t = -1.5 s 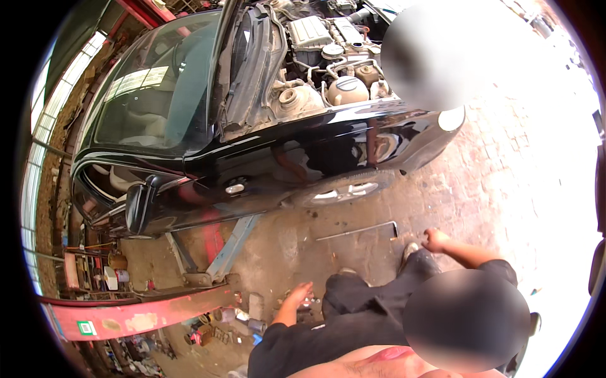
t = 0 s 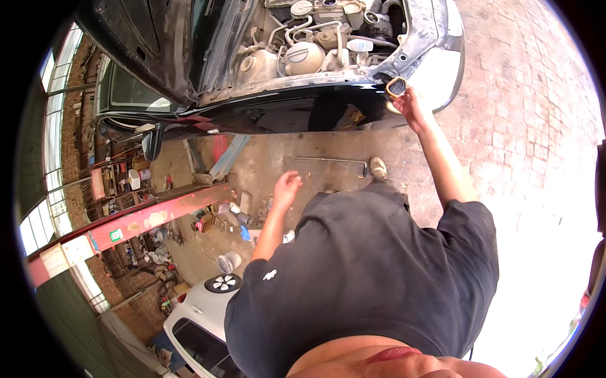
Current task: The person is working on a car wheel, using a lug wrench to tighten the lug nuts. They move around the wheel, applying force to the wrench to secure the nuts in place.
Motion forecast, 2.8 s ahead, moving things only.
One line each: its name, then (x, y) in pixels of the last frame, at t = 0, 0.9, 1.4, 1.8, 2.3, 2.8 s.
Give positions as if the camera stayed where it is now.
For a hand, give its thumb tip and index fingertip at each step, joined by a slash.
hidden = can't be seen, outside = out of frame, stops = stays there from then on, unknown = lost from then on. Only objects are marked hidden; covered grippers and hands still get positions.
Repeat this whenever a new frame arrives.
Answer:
dark grey knit work glove: (396, 88) (395, 162) (336, 167) (281, 185) (268, 190) (272, 169)
left hand: (299, 179)/(298, 175) (384, 167)/(386, 159) (311, 145)/(316, 146) (258, 166)/(263, 169) (270, 157)/(274, 160) (263, 145)/(266, 147)
right hand: (407, 87)/(399, 88) (404, 156)/(403, 152) (359, 157)/(339, 154) (312, 167)/(291, 166) (272, 197)/(257, 181) (275, 172)/(262, 153)

